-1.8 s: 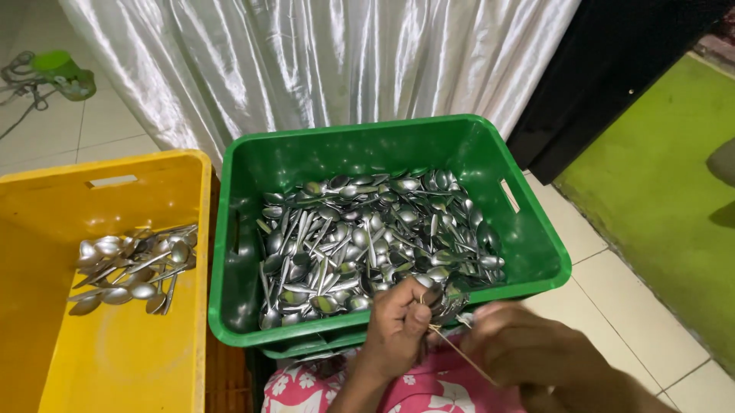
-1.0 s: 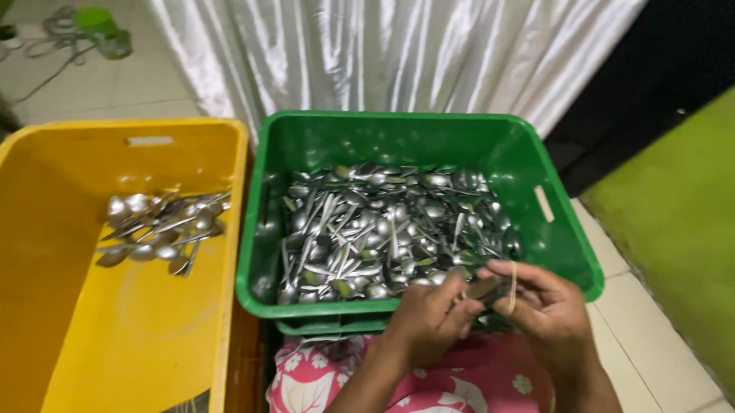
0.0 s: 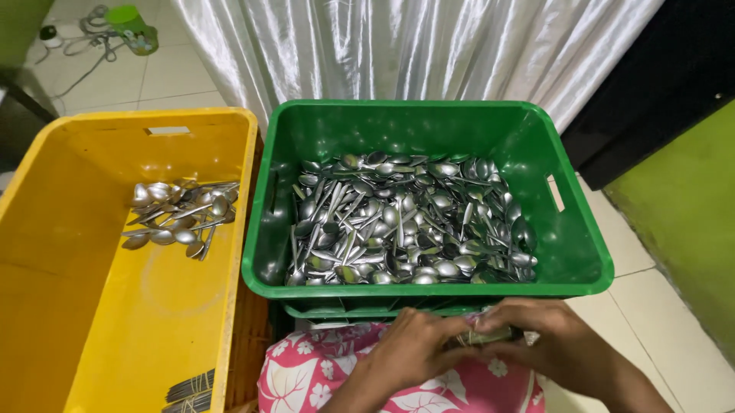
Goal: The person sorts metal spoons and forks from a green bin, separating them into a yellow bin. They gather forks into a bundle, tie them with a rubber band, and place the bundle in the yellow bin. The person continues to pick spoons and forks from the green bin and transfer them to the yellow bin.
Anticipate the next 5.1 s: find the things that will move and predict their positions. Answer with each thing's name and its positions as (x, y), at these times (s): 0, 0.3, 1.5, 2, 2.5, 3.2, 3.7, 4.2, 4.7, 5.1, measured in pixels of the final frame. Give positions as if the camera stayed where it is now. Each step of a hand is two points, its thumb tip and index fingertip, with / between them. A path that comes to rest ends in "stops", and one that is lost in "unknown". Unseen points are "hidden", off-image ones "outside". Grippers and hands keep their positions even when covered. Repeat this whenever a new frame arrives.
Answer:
banded bundle of metal cutlery: (485, 335) (457, 356) (297, 375) (182, 332) (212, 350) (217, 374) (196, 358) stops
tan rubber band: (472, 336) (463, 352) hidden hidden hidden hidden hidden hidden hidden hidden
left hand: (468, 354)/(473, 337) (447, 376)/(452, 355) (318, 372)/(330, 360) (179, 346)/(171, 326) (219, 362)/(222, 324) (245, 356)/(241, 348) (171, 250)/(174, 240) (314, 220)/(312, 221) (324, 224)/(320, 218) (317, 209)/(315, 195)
right hand: (489, 357)/(480, 335) (493, 367)/(478, 357) (386, 371)/(347, 346) (519, 350)/(521, 318) (529, 329)/(521, 302) (530, 332)/(516, 317) (519, 309)/(507, 288) (343, 229)/(326, 224) (362, 231)/(361, 219) (383, 222)/(389, 223)

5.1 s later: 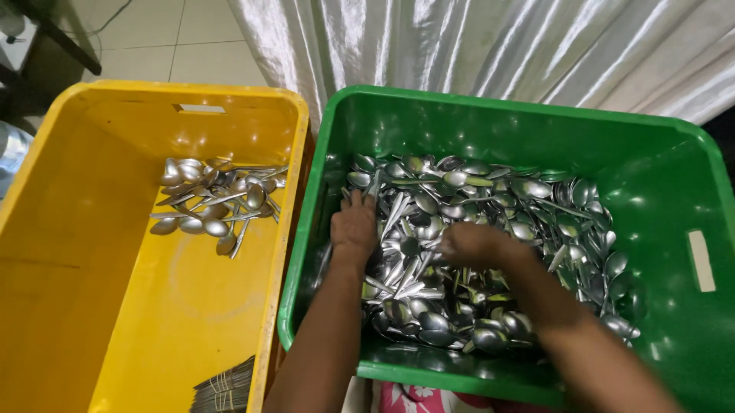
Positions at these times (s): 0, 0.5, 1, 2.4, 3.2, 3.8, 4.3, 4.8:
metal spoon: (434, 244) (315, 159) hidden hidden hidden hidden hidden hidden
left hand: (366, 223)/(366, 203) (370, 222)/(361, 205) (365, 220)/(357, 211) (287, 155)/(284, 167) (290, 149)/(290, 157) (288, 147)/(290, 151) stops
right hand: (449, 259)/(455, 259) (390, 182)/(375, 128) (417, 248)/(417, 243) (347, 145)/(338, 127) (437, 261)/(447, 250) (406, 176)/(425, 184) (342, 130)/(343, 136) (417, 233)/(417, 229)

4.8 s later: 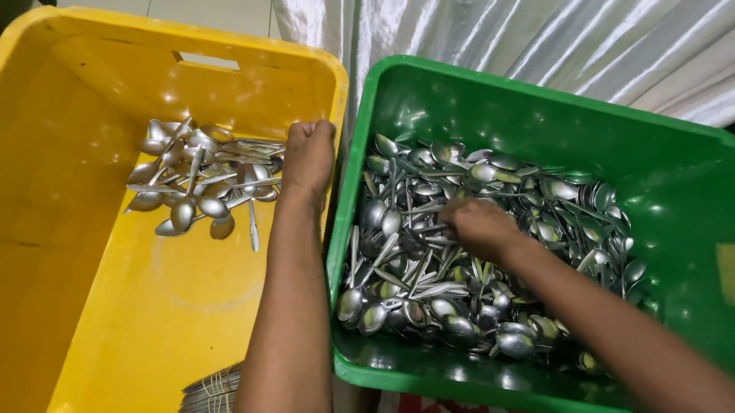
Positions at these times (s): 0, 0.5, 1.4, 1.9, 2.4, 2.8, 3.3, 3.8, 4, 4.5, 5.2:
metal spoon: hidden (473, 197) (290, 87) hidden hidden hidden hidden hidden hidden hidden hidden
bunch of metal spoons: hidden hidden hidden hidden hidden hidden hidden (582, 193) (593, 205) outside (715, 219)
metal spoon: hidden hidden hidden hidden hidden hidden (527, 215) (583, 154) (614, 160) (603, 166) (628, 203)
left hand: (332, 126)/(326, 132) (332, 125)/(327, 131) (361, 123)/(366, 126) (331, 124)/(322, 129) (391, 124)/(402, 112) (495, 239)/(469, 230) (545, 225)/(510, 232) (574, 173)/(567, 212) (609, 177)/(590, 223) (600, 178)/(570, 216) (608, 200)/(590, 238)
right hand: (450, 233)/(448, 228) (488, 194)/(485, 192) (365, 60)/(336, 86) (503, 280)/(491, 268) (573, 240)/(566, 225) (574, 231)/(567, 222) (606, 236)/(587, 221) (618, 226)/(602, 238) (641, 207)/(612, 204) outside outside

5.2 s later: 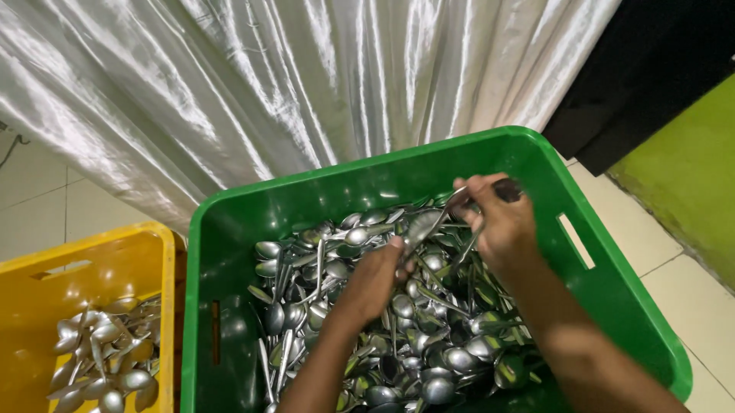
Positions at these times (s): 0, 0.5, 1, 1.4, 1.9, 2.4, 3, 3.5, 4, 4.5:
bunch of metal spoons: (480, 224) (465, 231) (437, 245) (488, 216) (478, 215) (447, 254) (448, 237) (456, 236) (447, 255) (444, 245)
metal spoon: hidden hidden hidden hidden (366, 255) (419, 288) hidden hidden hidden hidden
metal spoon: hidden hidden hidden hidden hidden hidden hidden (345, 241) (419, 284) hidden
left hand: (391, 245)/(408, 277) (379, 233)/(395, 237) (419, 263)/(427, 258) (409, 276)/(390, 274) (354, 251)/(352, 252) (383, 235)/(380, 226) (350, 266)/(342, 248) (329, 244)/(328, 232) (384, 237)/(380, 225) (377, 242)/(372, 237)
right hand: (474, 176)/(477, 187) (456, 190)/(452, 179) (426, 200)/(425, 198) (502, 181)/(503, 163) (488, 180)/(476, 164) (412, 244)/(409, 234) (447, 201)/(436, 202) (434, 216)/(428, 204) (413, 229)/(412, 225) (440, 211)/(438, 207)

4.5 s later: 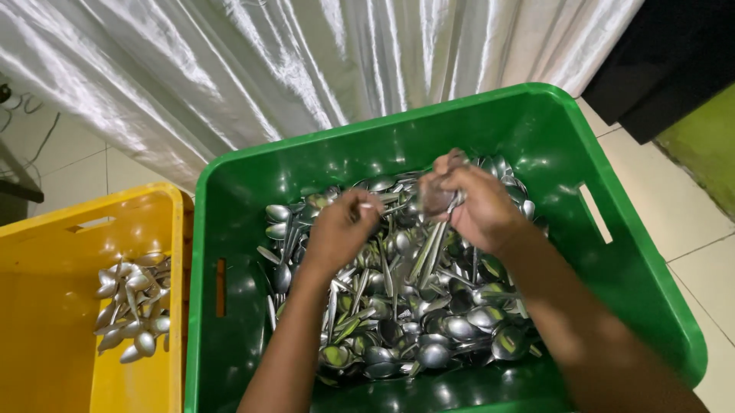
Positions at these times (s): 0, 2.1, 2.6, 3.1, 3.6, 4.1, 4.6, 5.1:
bunch of metal spoons: (443, 216) hidden hidden (389, 262) (418, 275) (420, 265) (371, 278) (322, 281)
right hand: (441, 178)/(439, 175) (362, 268)/(368, 256) (377, 240)/(384, 223) (374, 238)/(373, 230) (419, 245)/(407, 203) (405, 243)/(407, 212) (383, 210)/(368, 222) (334, 227)/(315, 220)

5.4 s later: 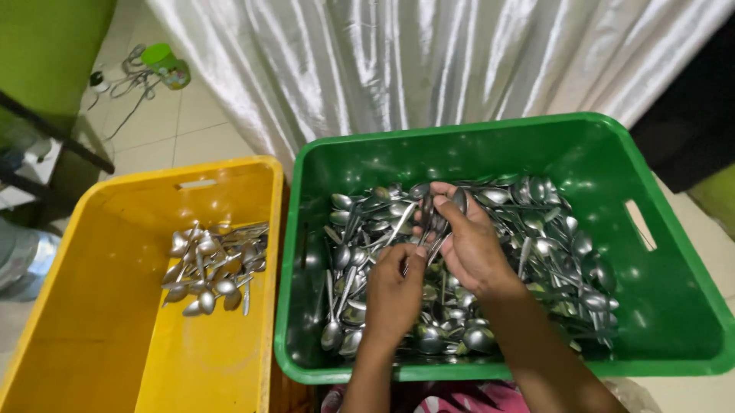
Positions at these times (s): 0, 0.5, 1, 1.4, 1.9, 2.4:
bunch of metal spoons: (435, 227) (488, 234) (518, 247) (513, 250) (514, 247) (502, 248)
left hand: (419, 253)/(423, 256) (488, 265)/(485, 254) (483, 257)/(492, 248) (500, 275)/(495, 259) (490, 280)/(490, 280) (493, 288)/(497, 292)
right hand: (440, 203)/(432, 188) (490, 203)/(480, 191) (541, 208)/(527, 200) (496, 225)/(501, 211) (508, 208)/(498, 202) (521, 204)/(500, 195)

